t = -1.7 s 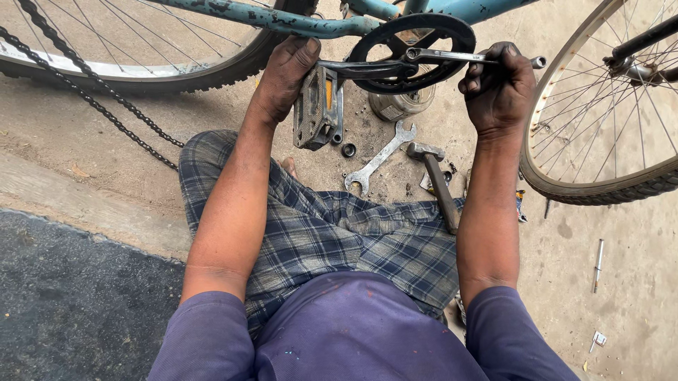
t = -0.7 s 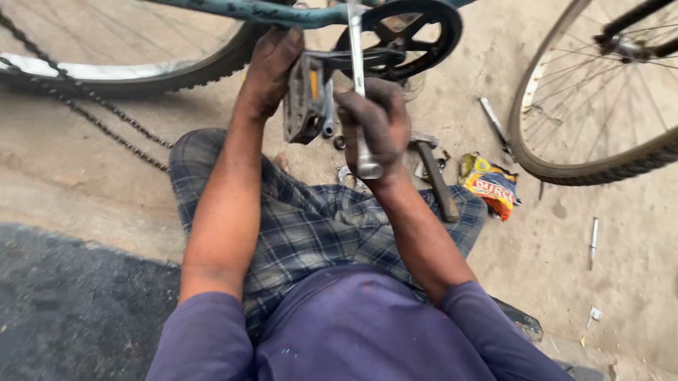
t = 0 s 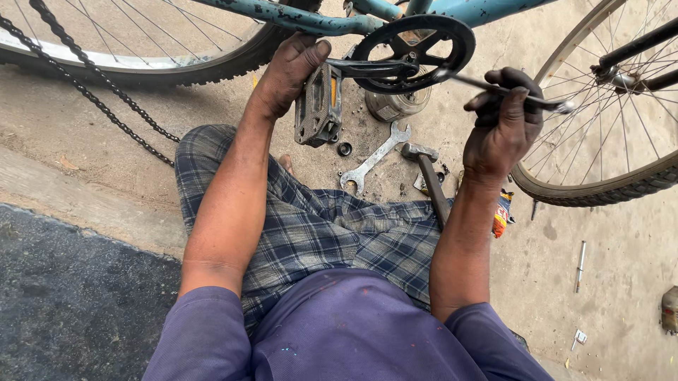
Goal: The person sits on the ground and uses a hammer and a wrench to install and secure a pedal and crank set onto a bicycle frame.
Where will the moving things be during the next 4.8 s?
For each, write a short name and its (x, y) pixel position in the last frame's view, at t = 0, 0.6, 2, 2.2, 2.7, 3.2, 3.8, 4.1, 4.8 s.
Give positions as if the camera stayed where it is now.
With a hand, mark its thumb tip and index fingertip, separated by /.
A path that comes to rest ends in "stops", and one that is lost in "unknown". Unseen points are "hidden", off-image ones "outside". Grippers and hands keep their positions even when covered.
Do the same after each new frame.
long silver ring spanner: (502, 91) (499, 80) (381, 89) (384, 93) (521, 87) (486, 63) (486, 58) (388, 109) (503, 77)
left hand: (328, 47)/(329, 52) (328, 54)/(307, 74) (331, 42)/(325, 62) (329, 38)/(332, 50) (339, 48)/(322, 65) (341, 52)/(333, 53) (339, 55)/(331, 56) (335, 48)/(332, 53) (341, 54)/(343, 32)
right hand: (522, 90)/(508, 74) (531, 75)/(531, 62) (343, 127)/(337, 100) (346, 123)/(344, 100) (533, 118)/(510, 92) (518, 63)/(521, 40) (517, 55)/(518, 34) (357, 130)/(353, 119) (546, 76)/(543, 62)

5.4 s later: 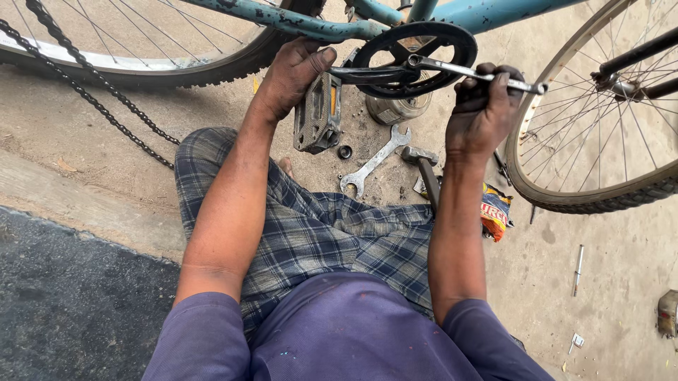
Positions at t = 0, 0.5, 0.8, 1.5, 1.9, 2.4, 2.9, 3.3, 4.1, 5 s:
long silver ring spanner: (478, 75) (372, 123) (478, 72) (382, 104) (376, 94) (427, 64) (442, 90) (401, 164) (465, 84) (459, 100)
black crankset with pedal: (394, 75) (391, 70) (382, 66) (380, 69) (371, 63) (395, 67) (406, 66) (409, 71) (394, 71) (396, 73)
left hand: (336, 56)/(336, 43) (318, 45)/(313, 65) (319, 52)/(312, 55) (320, 49)/(318, 58) (315, 48)/(316, 49) (336, 52)/(329, 40) (349, 51)/(346, 33) (352, 62)/(349, 37) (336, 55)/(318, 71) (344, 57)/(338, 38)
right hand: (510, 76)/(505, 70) (345, 142)/(351, 138) (500, 76)/(502, 61) (342, 127)/(345, 112) (353, 122)/(354, 116) (410, 56)/(414, 54) (416, 87)/(421, 79) (385, 168)/(391, 164) (439, 71)/(440, 68) (428, 72)/(433, 66)

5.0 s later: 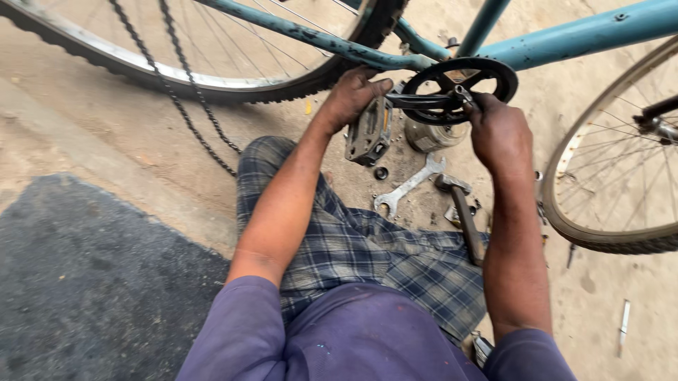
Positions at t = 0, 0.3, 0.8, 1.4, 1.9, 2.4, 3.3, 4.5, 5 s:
long silver ring spanner: (496, 130) (500, 127) (453, 151) (438, 213) (499, 178) (495, 171) (507, 109) (501, 107) (488, 116)
black crankset with pedal: (438, 102) (444, 100) (436, 111) (424, 119) (424, 107) (425, 103) (429, 106) (426, 105) (421, 101)
left hand: (392, 83)/(387, 67) (393, 78)/(388, 68) (387, 85)/(382, 97) (377, 97)/(381, 101) (369, 91)/(370, 81) (375, 88)/(373, 76) (376, 87)/(373, 90) (371, 80)/(366, 95) (363, 79)/(363, 89)
right hand: (469, 103)/(473, 98) (471, 106)/(477, 106) (453, 122)/(455, 110) (433, 188)/(420, 193) (507, 170)/(509, 149) (511, 172)/(479, 153) (500, 94)/(487, 95) (498, 95)/(483, 93) (490, 105)/(478, 99)

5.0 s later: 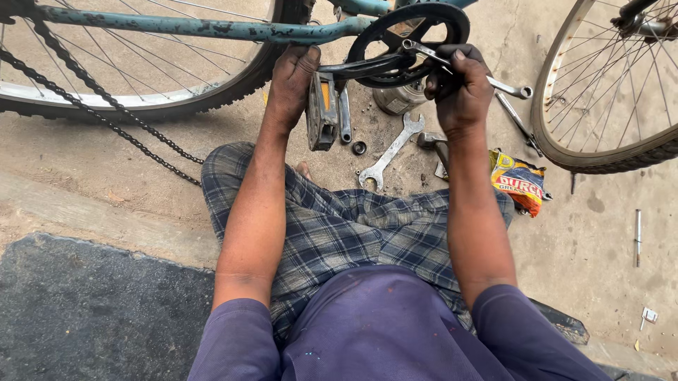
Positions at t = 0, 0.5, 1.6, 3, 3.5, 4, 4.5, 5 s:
long silver ring spanner: (466, 69) (376, 113) (465, 76) (360, 97) (401, 63) (408, 128) (412, 174) (421, 189)
black crankset with pedal: (388, 64) (388, 68) (384, 69) (373, 65) (359, 69) (284, 104) (326, 101) (322, 127)
left hand: (316, 50)/(322, 61) (313, 55)/(318, 65) (311, 53)/(310, 75) (304, 46)/(306, 66) (294, 55)/(294, 70) (274, 84)/(274, 87) (316, 117)/(325, 115) (324, 114)/(330, 112)
right hand: (467, 55)/(452, 51) (365, 97)/(358, 83) (436, 60)/(446, 63) (366, 84)/(349, 81) (399, 63)/(405, 59) (346, 111)/(354, 97) (381, 210)/(394, 194) outside

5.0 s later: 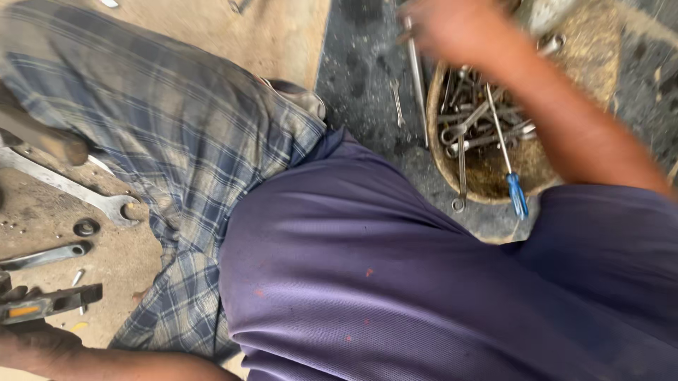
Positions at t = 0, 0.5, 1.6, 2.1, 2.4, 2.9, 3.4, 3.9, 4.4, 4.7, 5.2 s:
short steel wrench: hidden hidden hidden hidden hidden hidden hidden (447, 98) (92, 183) outside outside
black crankset with pedal: (27, 307) (12, 313) (26, 299) (13, 298) (5, 297) outside outside outside outside outside outside
blue-handled screwdriver: (509, 164) (509, 164) (441, 72) (430, 55) (430, 55) (430, 55) (430, 55) (430, 55) hidden hidden hidden
right hand: (409, 45)/(406, 23) (462, 51)/(466, 34) (463, 70)/(466, 68) (459, 97)/(464, 99) (451, 98)/(447, 96) (456, 128)/(443, 120) (460, 104)/(452, 99) (458, 107)/(454, 104) (104, 177)/(84, 173) outside outside

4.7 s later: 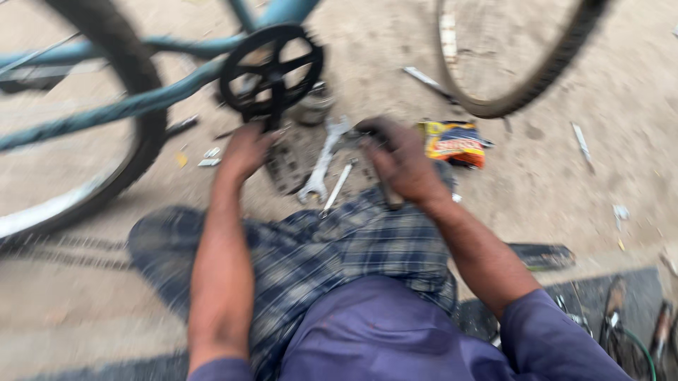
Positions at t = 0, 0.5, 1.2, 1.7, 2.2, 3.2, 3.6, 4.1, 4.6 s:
short steel wrench: (366, 138) (309, 77) (301, 122) (326, 75) (326, 94) (291, 140) (327, 63) (296, 131) (327, 86)
black crankset with pedal: (275, 97) (302, 102) (311, 95) stops
left hand: (278, 133)/(267, 132) (295, 138)/(286, 135) (299, 136)/(291, 132) (299, 134)/(294, 131) (296, 136)/(290, 134) (291, 132)/(289, 131) (294, 132)/(290, 124) (294, 137)/(288, 128) (290, 131)/(288, 123)
right hand: (364, 144)/(360, 129) (317, 63)/(314, 59) (319, 144)/(314, 124) (342, 68)/(333, 62) (346, 104)/(340, 97) (302, 153)/(293, 145) (342, 63)/(330, 62) (302, 152)/(287, 142) (340, 95)/(324, 89)

